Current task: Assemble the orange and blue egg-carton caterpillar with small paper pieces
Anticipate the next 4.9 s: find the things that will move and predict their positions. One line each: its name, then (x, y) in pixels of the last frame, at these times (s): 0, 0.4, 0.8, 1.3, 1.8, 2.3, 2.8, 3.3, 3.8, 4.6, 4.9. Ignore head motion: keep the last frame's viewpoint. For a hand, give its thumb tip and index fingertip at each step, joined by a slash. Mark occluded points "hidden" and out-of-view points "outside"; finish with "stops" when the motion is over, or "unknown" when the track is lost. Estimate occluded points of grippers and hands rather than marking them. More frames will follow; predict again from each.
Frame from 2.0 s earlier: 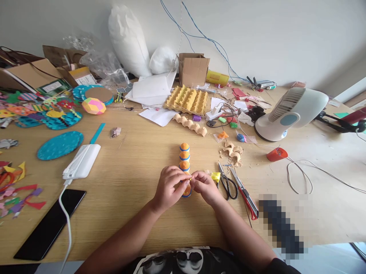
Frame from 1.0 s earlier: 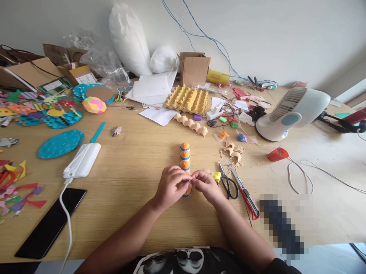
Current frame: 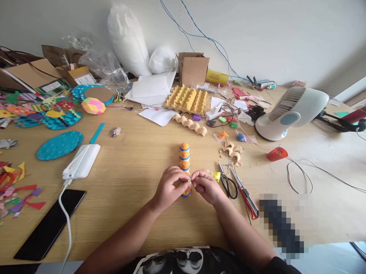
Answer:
left hand: (189, 181)/(190, 181) (189, 181)/(191, 180) (190, 180)/(191, 178) (188, 180)/(190, 180) (188, 180)/(190, 180) (188, 180)/(191, 179) (188, 180)/(190, 180) (181, 172)/(184, 170) (187, 177)/(188, 178) (186, 177)/(187, 179) (185, 176)/(187, 177)

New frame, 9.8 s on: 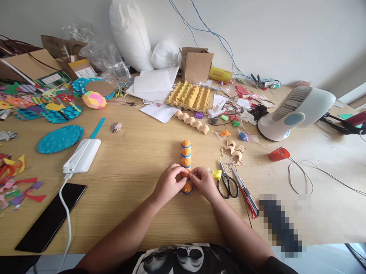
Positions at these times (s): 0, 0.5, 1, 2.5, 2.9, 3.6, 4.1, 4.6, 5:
left hand: (185, 176)/(188, 174) (185, 176)/(187, 174) (180, 172)/(185, 170) (180, 170)/(188, 168) (181, 170)/(189, 168) stops

